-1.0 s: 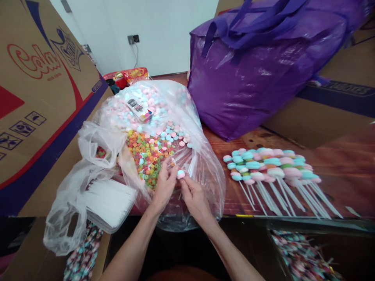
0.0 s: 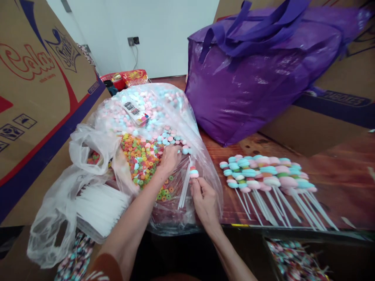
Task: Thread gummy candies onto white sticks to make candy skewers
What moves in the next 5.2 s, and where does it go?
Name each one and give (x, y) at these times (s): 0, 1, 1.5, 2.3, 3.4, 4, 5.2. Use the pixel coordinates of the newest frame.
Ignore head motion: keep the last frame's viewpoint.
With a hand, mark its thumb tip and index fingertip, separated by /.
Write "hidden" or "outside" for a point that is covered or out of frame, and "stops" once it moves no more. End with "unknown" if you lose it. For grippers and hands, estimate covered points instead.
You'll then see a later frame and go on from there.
white candy skewer stick: (194, 174) (192, 175) (190, 175) (175, 186) (169, 187) (187, 184) (179, 189)
blue and white marshmallow: hidden hidden (166, 172) (156, 171) (169, 178) (183, 174) (172, 179)
red gummy ring: (193, 169) (190, 169) (189, 169) (171, 180) hidden (185, 179) (176, 184)
left hand: (180, 153)/(184, 151) (157, 164)/(160, 161) (164, 174)/(169, 172) (160, 172)/(159, 165) (165, 180)/(168, 171) (165, 188)/(170, 186) (164, 179)/(159, 176)
right hand: (193, 180)/(191, 190) (191, 181)/(188, 189) (190, 182)/(188, 190) (177, 193)/(175, 202) (168, 192)/(169, 203) (189, 190)/(188, 200) (182, 197)/(181, 206)

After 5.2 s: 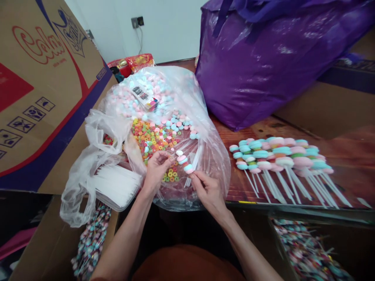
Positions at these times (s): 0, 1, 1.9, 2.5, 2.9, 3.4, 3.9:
blue and white marshmallow: (182, 160) (180, 165) (190, 156) (190, 157) (182, 160) stops
pink and white marshmallow: (179, 153) (179, 153) (178, 152) (180, 154) (171, 151) (172, 152) (176, 154)
left hand: (175, 159)/(169, 157) (178, 160)/(170, 157) (178, 153)/(179, 150) (182, 156)/(184, 155) (175, 153)/(172, 148) (171, 150)/(172, 146) (174, 154)/(177, 150)

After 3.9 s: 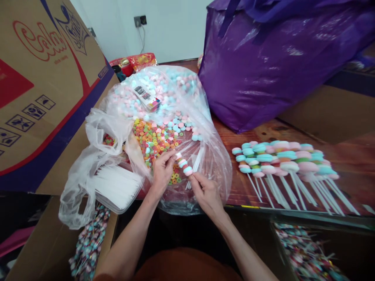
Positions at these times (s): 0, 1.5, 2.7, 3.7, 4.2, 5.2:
white candy skewer stick: (187, 170) (311, 160) (304, 153) stops
white candy skewer stick: hidden hidden (211, 160) (206, 160) (206, 160) (183, 171)
pink and white marshmallow: (178, 156) hidden (298, 142) stops
blue and white marshmallow: hidden hidden hidden (184, 159) (183, 158) (173, 155)
left hand: (176, 156)/(179, 152) (178, 162)/(176, 156) (191, 141)/(196, 141) (178, 158)/(184, 152) (183, 159)/(187, 157) (176, 157)/(174, 150)
right hand: (191, 176)/(192, 187) (319, 166)/(311, 168) (212, 168)/(208, 167) (207, 169)/(204, 168) (208, 169)/(205, 168) (191, 183)/(185, 177)

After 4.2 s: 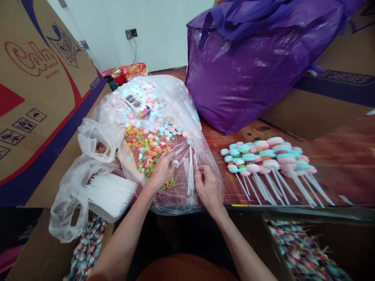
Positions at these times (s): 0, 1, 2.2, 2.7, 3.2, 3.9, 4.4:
white candy skewer stick: (196, 162) (174, 175) (186, 171) (184, 172) (180, 176) (174, 177) (176, 175)
blue and white marshmallow: (175, 162) (164, 160) (185, 170) (184, 171) (179, 174) (173, 176) (175, 174)
yellow-green gummy ring: hidden hidden hidden hidden (170, 161) (166, 166) (171, 170)
left hand: (174, 164)/(178, 161) (166, 162)/(165, 155) (169, 174)/(173, 173) (171, 169)/(178, 167) (169, 160)/(170, 158) (167, 162)/(168, 161) (173, 169)/(172, 164)
right hand: (198, 171)/(195, 170) (182, 186)/(176, 181) (191, 181)/(186, 177) (190, 182)/(184, 178) (186, 186)/(180, 181) (181, 187)/(174, 182) (181, 183)/(176, 185)

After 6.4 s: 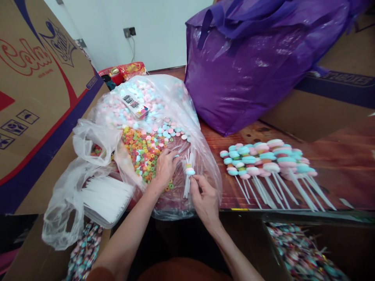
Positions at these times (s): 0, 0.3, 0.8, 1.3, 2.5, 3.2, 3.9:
white candy skewer stick: (190, 172) (190, 172) (188, 174) (181, 176) (184, 174) (181, 177) (181, 176)
blue and white marshmallow: (190, 171) (190, 171) (188, 173) (181, 176) (184, 174) (181, 177) (181, 176)
blue and pink marshmallow: (177, 159) (177, 160) (175, 159) (173, 160) (181, 166) (176, 167) (176, 168)
yellow-green gummy ring: (189, 166) (188, 166) (185, 167) (178, 170) (183, 170) (178, 172) (178, 172)
left hand: (180, 157)/(181, 156) (174, 160)/(180, 157) (177, 162)/(177, 160) (173, 164)/(175, 157) (165, 150)/(167, 150) (169, 157)/(167, 156) (172, 160)/(167, 159)
right hand: (193, 179)/(189, 180) (193, 180)/(189, 180) (191, 180)/(186, 182) (185, 182)/(181, 186) (188, 181)/(186, 186) (184, 184)/(182, 187) (185, 184)/(181, 186)

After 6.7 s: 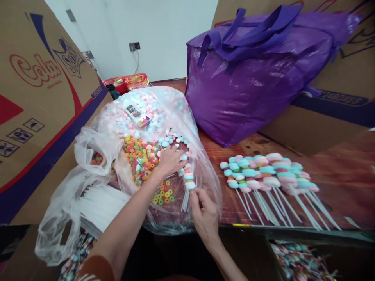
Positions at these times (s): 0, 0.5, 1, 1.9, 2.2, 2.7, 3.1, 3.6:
white candy skewer stick: (190, 184) (189, 184) (188, 184) (187, 186) (187, 186) (187, 186) (184, 188) (176, 206)
blue and white marshmallow: (190, 186) (189, 185) (188, 185) (187, 186) (187, 186) (187, 186) (184, 189) (178, 207)
blue and pink marshmallow: (189, 176) (187, 177) (187, 177) (185, 177) (185, 177) (185, 178) (180, 181) (172, 197)
pink and white marshmallow: hidden hidden (170, 172) (165, 179) (171, 186) (167, 188) (163, 187) (161, 184)
yellow-green gummy ring: (189, 181) (188, 181) (187, 181) (186, 181) (186, 181) (185, 182) (182, 185) (174, 202)
orange-red gummy ring: (187, 171) (186, 172) (186, 172) (184, 173) hidden hidden hidden (168, 191)
left hand: (185, 160)/(183, 156) (169, 170)/(175, 168) (169, 177)/(172, 175) (166, 179)/(167, 181) (174, 186)/(171, 186) (170, 189)/(171, 182) (168, 189)/(168, 181) (164, 186)/(164, 175)
right hand: (193, 192)/(189, 195) (192, 192)/(189, 195) (192, 192)/(188, 195) (190, 193)/(187, 197) (190, 193)/(187, 198) (189, 193)/(186, 197) (188, 199)/(184, 196) (184, 218)/(179, 217)

